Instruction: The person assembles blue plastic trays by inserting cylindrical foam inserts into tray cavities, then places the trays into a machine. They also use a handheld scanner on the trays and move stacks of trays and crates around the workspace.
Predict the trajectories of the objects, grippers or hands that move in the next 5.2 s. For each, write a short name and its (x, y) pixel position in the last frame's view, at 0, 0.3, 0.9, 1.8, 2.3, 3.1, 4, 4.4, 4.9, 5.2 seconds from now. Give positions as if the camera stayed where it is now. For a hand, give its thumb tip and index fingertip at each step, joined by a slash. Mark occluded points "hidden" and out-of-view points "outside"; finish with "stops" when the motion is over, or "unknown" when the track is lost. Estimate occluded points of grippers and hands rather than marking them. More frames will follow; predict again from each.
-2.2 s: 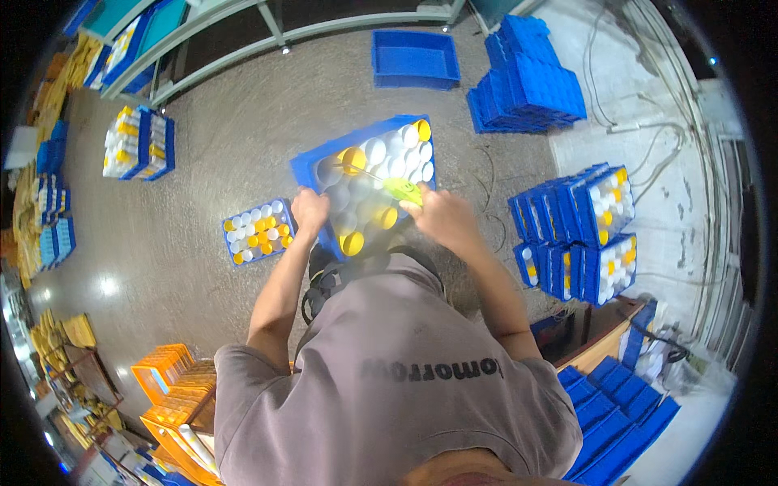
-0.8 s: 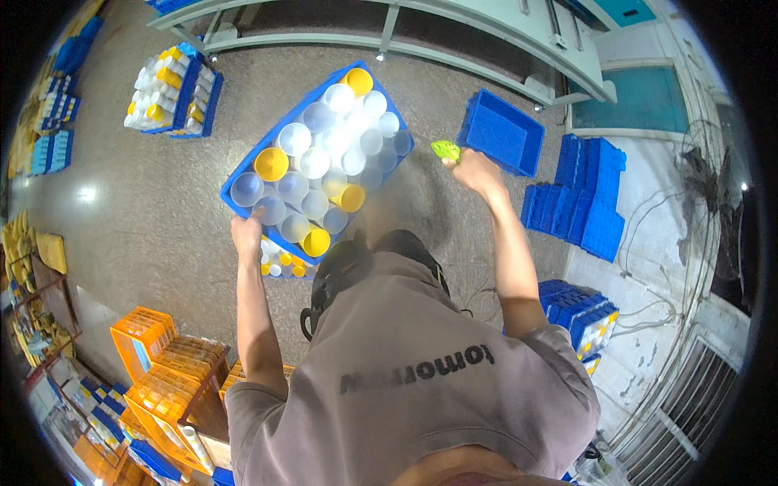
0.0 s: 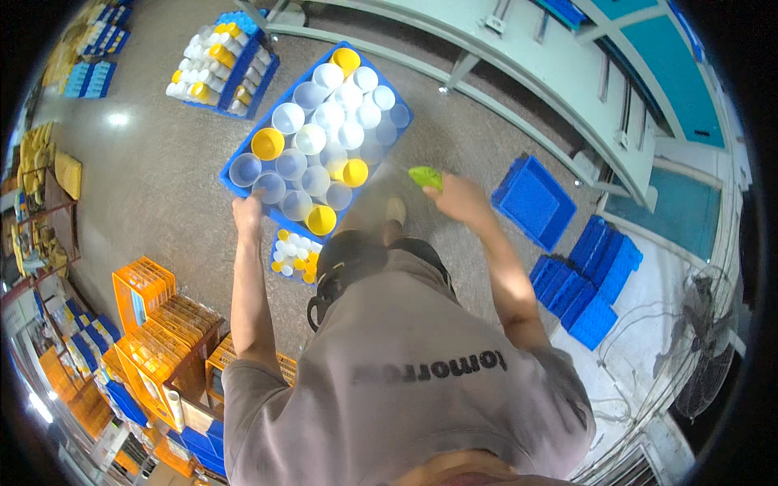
blue tray of white and yellow cups: (319, 143) (291, 102) (270, 70) outside outside stops
green air gun: (427, 179) (368, 158) (309, 81) (436, 27) (456, 42) (411, 138) (473, 279) (465, 398) outside hidden
left hand: (261, 188)/(262, 187) (247, 142)/(249, 149) (234, 99)/(230, 112) (250, 37)/(250, 39) outside outside (531, 210)/(520, 211) (498, 218)/(498, 216) (537, 337)/(534, 334) (475, 312)/(473, 302)
right hand: (426, 188)/(443, 186) (370, 165)/(387, 164) (310, 82)/(336, 74) (434, 31)/(450, 37) (449, 41)/(463, 54) (403, 129)/(406, 151) (469, 253)/(473, 262) (471, 393)/(464, 392) outside unknown

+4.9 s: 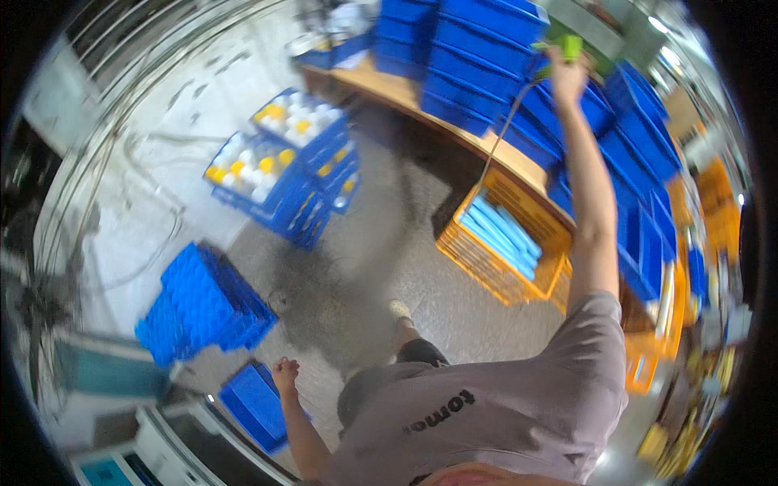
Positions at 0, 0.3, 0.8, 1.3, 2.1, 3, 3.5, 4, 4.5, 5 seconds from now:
stack of white and yellow cups: hidden hidden hidden hidden (666, 303) (673, 299) (668, 286) stops
stack of blue cups: hidden hidden hidden hidden hidden hidden hidden hidden (621, 352) (637, 347)
left hand: (285, 355)/(289, 356) (359, 389)/(360, 398) (373, 360)/(372, 366) (376, 359)/(372, 353) (584, 315)/(579, 316) (649, 294)/(644, 285) (653, 280)/(650, 270) (661, 354)/(660, 353) (640, 381)/(637, 380) (641, 357)/(636, 351)

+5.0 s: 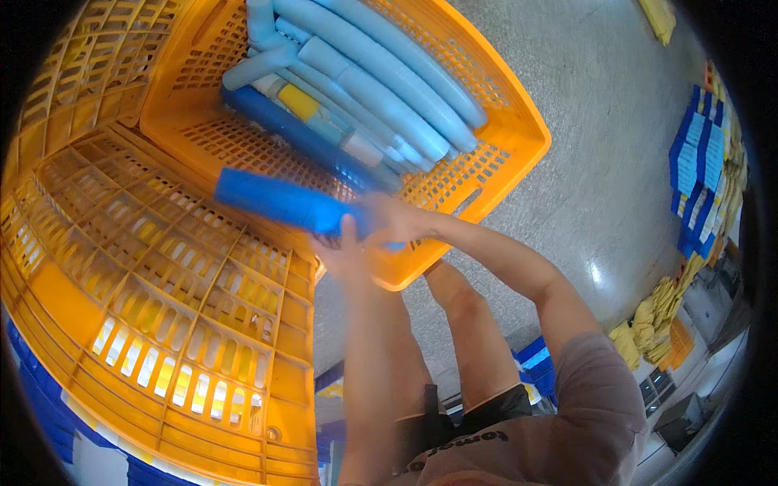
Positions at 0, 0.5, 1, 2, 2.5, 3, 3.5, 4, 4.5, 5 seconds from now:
stack of blue cups: (298, 207) (307, 263) (393, 466) outside outside outside outside outside outside (319, 481)
long stack of blue cups: (298, 136) (295, 138) (233, 247) (307, 454) outside outside outside outside outside outside
left hand: (337, 218)/(309, 218) (370, 296)/(332, 276) outside/(378, 439) outside outside outside outside outside/(349, 478) outside (358, 480)/(343, 471)
right hand: (368, 240)/(357, 209) (354, 197)/(374, 178) (491, 296)/(514, 237) outside outside outside outside (243, 481)/(245, 471) (257, 485)/(256, 475) (260, 484)/(261, 475)

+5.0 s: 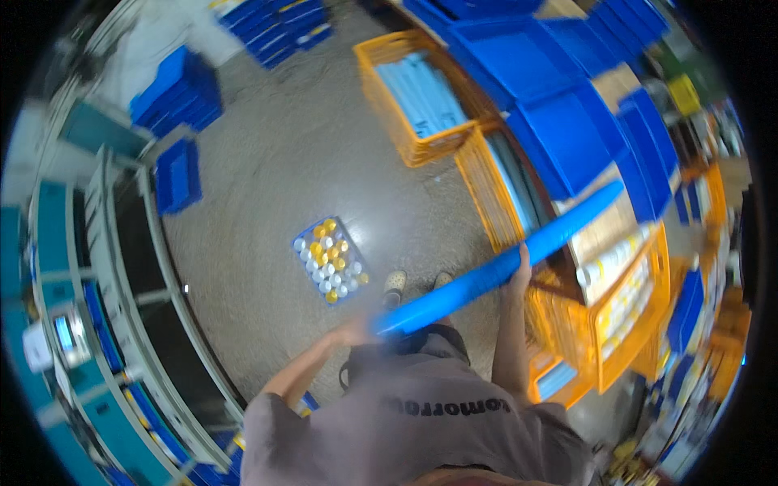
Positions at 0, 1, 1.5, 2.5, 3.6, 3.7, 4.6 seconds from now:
stack of blue cups: (444, 301) (519, 129) (509, 89) (528, 83) (544, 83) (528, 85) (507, 82)
left hand: (380, 339)/(388, 313) (265, 13)/outside (590, 91)/(587, 105) (593, 101)/(580, 116) (601, 100)/(588, 122) (601, 98)/(587, 120) (582, 82)/(574, 111)
right hand: (521, 246)/(513, 247) (617, 163)/(606, 151) (594, 104)/(576, 100) (609, 122)/(589, 111) (608, 142)/(593, 128) (605, 131)/(585, 120) (587, 123)/(566, 107)

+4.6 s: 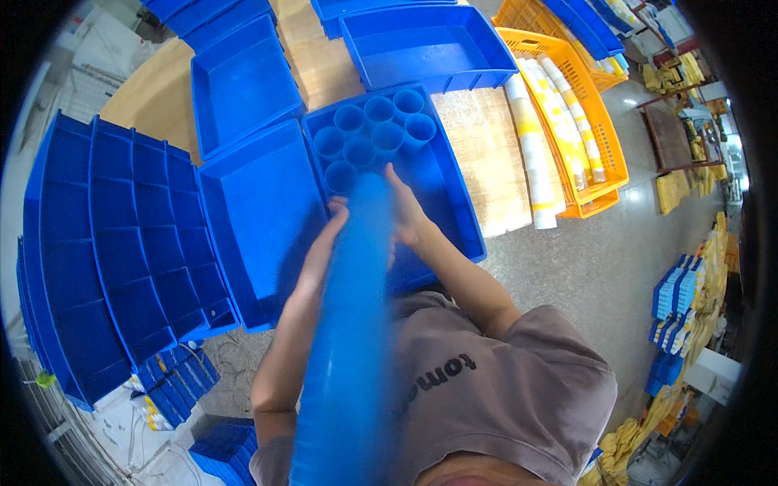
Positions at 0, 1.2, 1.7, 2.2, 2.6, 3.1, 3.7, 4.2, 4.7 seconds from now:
stack of blue cups: (350, 340) (377, 363) (375, 364) (462, 373) (466, 376) (412, 399) (383, 396) (366, 392) (342, 401)
left hand: (340, 204)/(382, 225) (348, 256)/(379, 261) (362, 244)/(389, 255) (411, 252)/(432, 263) (394, 273)/(418, 275) (384, 292)/(410, 296) (384, 283)/(409, 293) (368, 311)/(391, 309) (358, 318)/(371, 320)
right hand: (384, 170)/(352, 187) (373, 208)/(356, 234) (377, 203)/(356, 221) (415, 196)/(392, 214) (392, 211)/(374, 229) (393, 232)/(374, 247) (416, 233)/(390, 257) (408, 223)/(384, 233) (396, 299)/(392, 263)

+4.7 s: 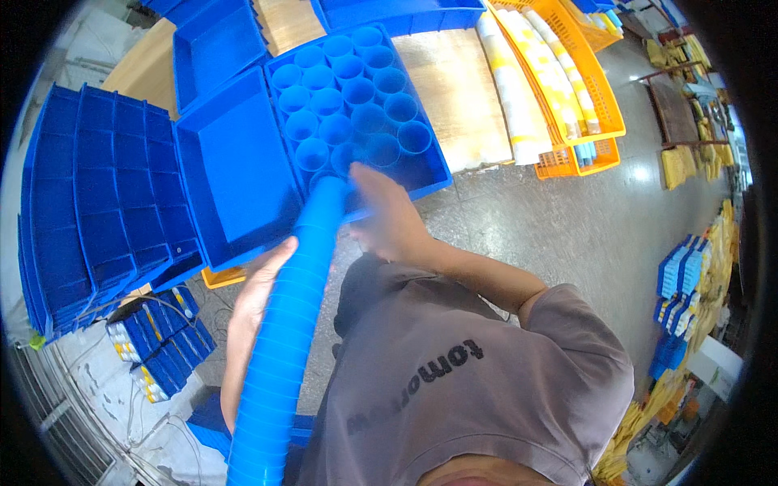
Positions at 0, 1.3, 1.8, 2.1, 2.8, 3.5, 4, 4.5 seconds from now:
stack of blue cups: (286, 334) (260, 343) (246, 352) (238, 344) (305, 274) (302, 260) (327, 222) (306, 254)
blue plastic tray: (355, 119) (355, 119) (355, 119) (354, 121) (392, 93) stops
blue cup: hidden hidden hidden hidden (285, 125) (307, 79) stops
left hand: (295, 233)/(319, 245) (259, 269)/(287, 268) (230, 279)/(264, 281) (210, 292)/(250, 283) (255, 146)/(289, 153) (251, 152)/(280, 159) (227, 160)/(259, 162) (267, 165)/(294, 174)
right hand: (351, 227)/(343, 185) (366, 176)/(384, 122) (327, 202)/(330, 148) (285, 222)/(274, 190) (281, 110)/(266, 137) (263, 121)/(258, 142) (250, 133)/(247, 158) (293, 130)/(284, 160)

